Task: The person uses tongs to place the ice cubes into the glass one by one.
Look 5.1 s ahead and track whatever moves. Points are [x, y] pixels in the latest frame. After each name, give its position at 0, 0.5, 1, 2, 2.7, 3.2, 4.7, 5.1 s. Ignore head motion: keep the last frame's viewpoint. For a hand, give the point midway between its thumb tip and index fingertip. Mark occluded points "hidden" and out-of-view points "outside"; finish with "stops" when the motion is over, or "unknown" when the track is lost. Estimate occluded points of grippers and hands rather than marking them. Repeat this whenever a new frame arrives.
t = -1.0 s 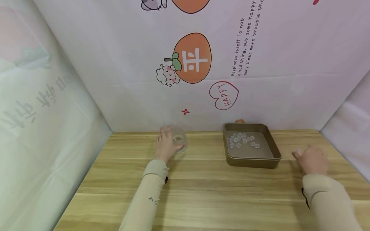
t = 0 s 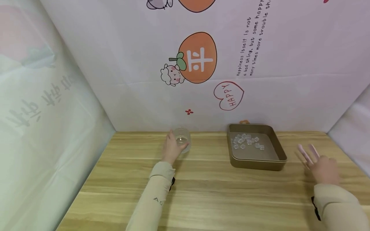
pink-tipped metal tongs: [316, 162] [301, 145] [288, 147] [279, 148] [284, 144] [267, 135] [227, 142] [227, 141]
clear drinking glass: [182, 140] [184, 140] [186, 142] [192, 143] [194, 144] [199, 145] [208, 146] [208, 146]
clear ice cube: [262, 148] [262, 148] [262, 148] [258, 147] [263, 139] [243, 131] [208, 142] [208, 141]
left hand: [183, 136] [186, 137] [189, 138] [194, 141] [198, 140] [203, 140] [210, 143] [211, 142]
right hand: [318, 163] [301, 143] [286, 146] [281, 150] [281, 143] [264, 135] [225, 143] [226, 143]

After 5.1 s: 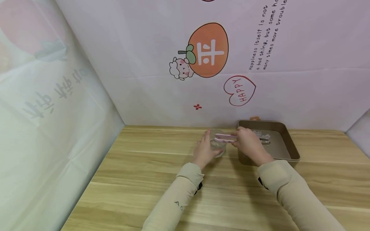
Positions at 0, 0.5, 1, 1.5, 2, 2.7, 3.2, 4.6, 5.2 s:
pink-tipped metal tongs: [237, 139] [243, 135] [264, 132] [273, 144] [273, 148] [274, 146] [270, 137] [238, 139] [237, 139]
clear ice cube: hidden hidden hidden hidden [252, 143] [252, 142] [248, 130] [218, 137] [217, 137]
right hand: [235, 140] [241, 135] [263, 131] [272, 143] [271, 147] [272, 146] [269, 137] [237, 140] [236, 139]

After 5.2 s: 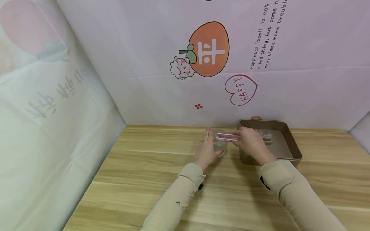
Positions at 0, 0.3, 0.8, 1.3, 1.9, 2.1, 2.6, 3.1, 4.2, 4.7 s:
pink-tipped metal tongs: [238, 139] [239, 139] [240, 137] [258, 131] [281, 138] [286, 142] [288, 147] [286, 147] [280, 135] [258, 132]
clear ice cube: hidden hidden hidden hidden [268, 143] [268, 143] [268, 143] [266, 143] [256, 127] [235, 126]
right hand: [237, 139] [238, 139] [239, 137] [256, 130] [279, 137] [285, 141] [290, 147] [288, 148] [277, 134] [255, 132]

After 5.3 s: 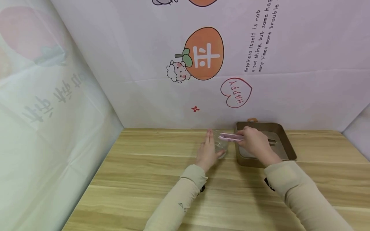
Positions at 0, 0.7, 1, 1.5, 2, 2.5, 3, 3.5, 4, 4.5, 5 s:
pink-tipped metal tongs: [243, 139] [244, 139] [251, 133] [263, 139] [262, 146] [262, 147] [262, 149] [263, 148] [266, 143] [259, 136] [247, 140]
clear ice cube: [243, 145] [243, 145] [243, 145] [243, 145] [243, 145] [243, 145] [243, 144] [243, 143] [244, 135] [233, 127] [223, 136]
right hand: [241, 140] [242, 140] [249, 133] [261, 139] [261, 146] [261, 147] [261, 149] [263, 148] [265, 142] [256, 136] [245, 141]

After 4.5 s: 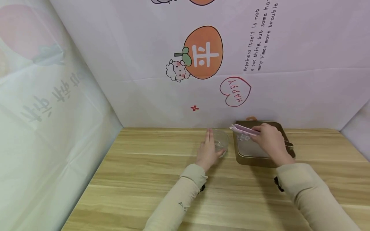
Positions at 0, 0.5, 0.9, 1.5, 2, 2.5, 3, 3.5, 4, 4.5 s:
pink-tipped metal tongs: [258, 135] [246, 139] [244, 140] [244, 140] [258, 133] [272, 140] [273, 144] stops
clear ice cube: [232, 126] [222, 135] [220, 137] [220, 141] hidden hidden hidden hidden hidden hidden
right hand: [255, 135] [245, 140] [242, 141] [242, 140] [255, 133] [271, 140] [274, 145] stops

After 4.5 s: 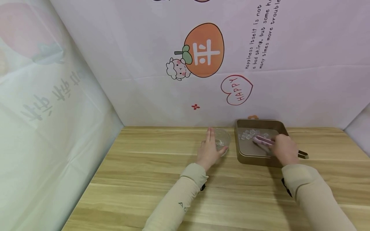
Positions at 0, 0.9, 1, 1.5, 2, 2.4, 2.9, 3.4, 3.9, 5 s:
pink-tipped metal tongs: [275, 144] [271, 132] [269, 130] [249, 134] [245, 139] [244, 140] [243, 139] [256, 130] [272, 134] [278, 144]
clear ice cube: [255, 138] [247, 124] [244, 122] [225, 129] [222, 136] [222, 138] hidden hidden hidden hidden
right hand: [274, 144] [268, 131] [265, 130] [246, 134] [243, 140] [242, 141] [242, 140] [254, 130] [272, 133] [282, 147]

